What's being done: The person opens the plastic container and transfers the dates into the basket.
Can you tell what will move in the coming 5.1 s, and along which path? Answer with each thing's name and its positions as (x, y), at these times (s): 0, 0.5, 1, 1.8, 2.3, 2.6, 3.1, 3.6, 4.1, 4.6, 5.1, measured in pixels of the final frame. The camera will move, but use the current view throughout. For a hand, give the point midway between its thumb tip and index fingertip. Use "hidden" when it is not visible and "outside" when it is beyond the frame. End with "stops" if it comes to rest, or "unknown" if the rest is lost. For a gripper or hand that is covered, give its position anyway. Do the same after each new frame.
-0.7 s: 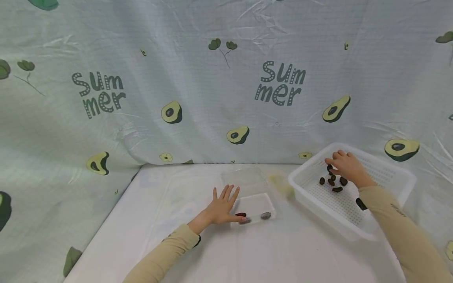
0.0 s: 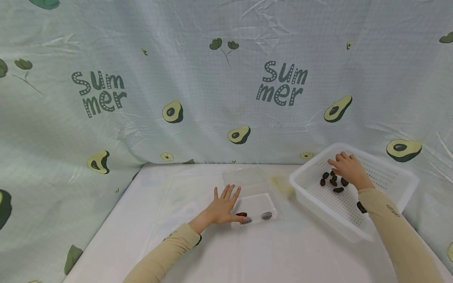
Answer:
reddish-brown date: (241, 215) (241, 215) (241, 215) (241, 215) (241, 215) (241, 215) (241, 215) (245, 214) (247, 210) (250, 209) (265, 204)
right hand: (328, 167) (326, 167) (316, 168) (288, 181) (263, 196) (250, 206) (241, 213) (242, 215) (244, 212) (248, 210) (261, 205)

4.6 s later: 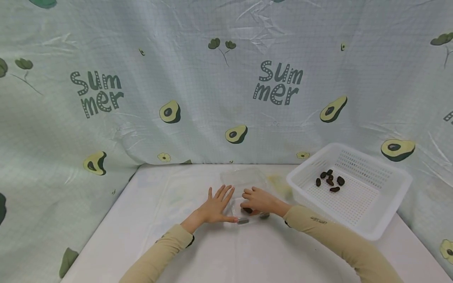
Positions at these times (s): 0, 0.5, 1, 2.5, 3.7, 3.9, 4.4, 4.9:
reddish-brown date: (247, 209) (261, 204) (279, 192) (327, 169) (329, 186) stops
right hand: (244, 211) (258, 205) (274, 193) (325, 171) (320, 174) (315, 173) (300, 178) (280, 189)

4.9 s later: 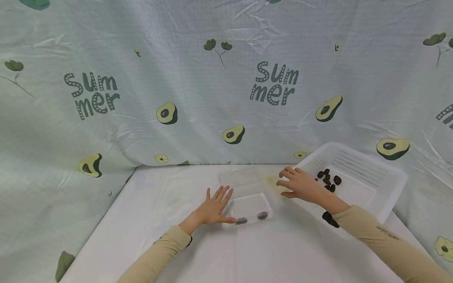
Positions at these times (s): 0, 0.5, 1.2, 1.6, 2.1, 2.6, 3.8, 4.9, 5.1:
long dark date: (262, 215) (262, 215) (262, 215) (259, 215) (259, 213) (264, 208) (305, 175) (324, 162) (323, 165)
right hand: (276, 191) (259, 205) (257, 214) (255, 214) (256, 213) (261, 203) (306, 173) (325, 163) (323, 165)

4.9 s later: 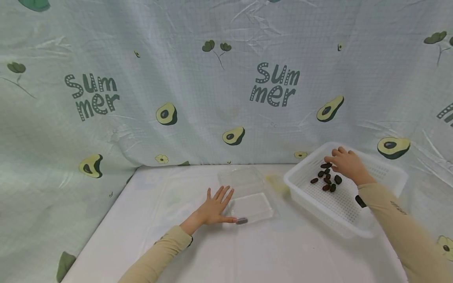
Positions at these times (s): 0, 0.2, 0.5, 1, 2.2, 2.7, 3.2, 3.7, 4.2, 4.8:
long dark date: (326, 165) (324, 168) (323, 171) (321, 185) stops
long dark date: (241, 221) (241, 221) (241, 221) (241, 221) (241, 221) (241, 221) (241, 221) (241, 221) (242, 221) (248, 213)
right hand: (327, 166) (325, 168) (323, 169) (321, 169) (283, 185) (260, 197) (243, 214) (240, 219) (240, 219) (246, 212)

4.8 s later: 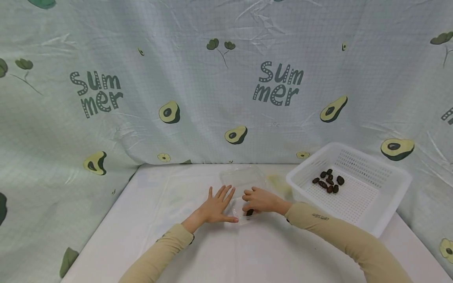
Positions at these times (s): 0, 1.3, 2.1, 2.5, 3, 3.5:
long dark date: (250, 212) (308, 182) (337, 174) (341, 176) (345, 180) (346, 191)
right hand: (247, 211) (308, 181) (336, 175) (341, 175) (345, 180) (343, 176)

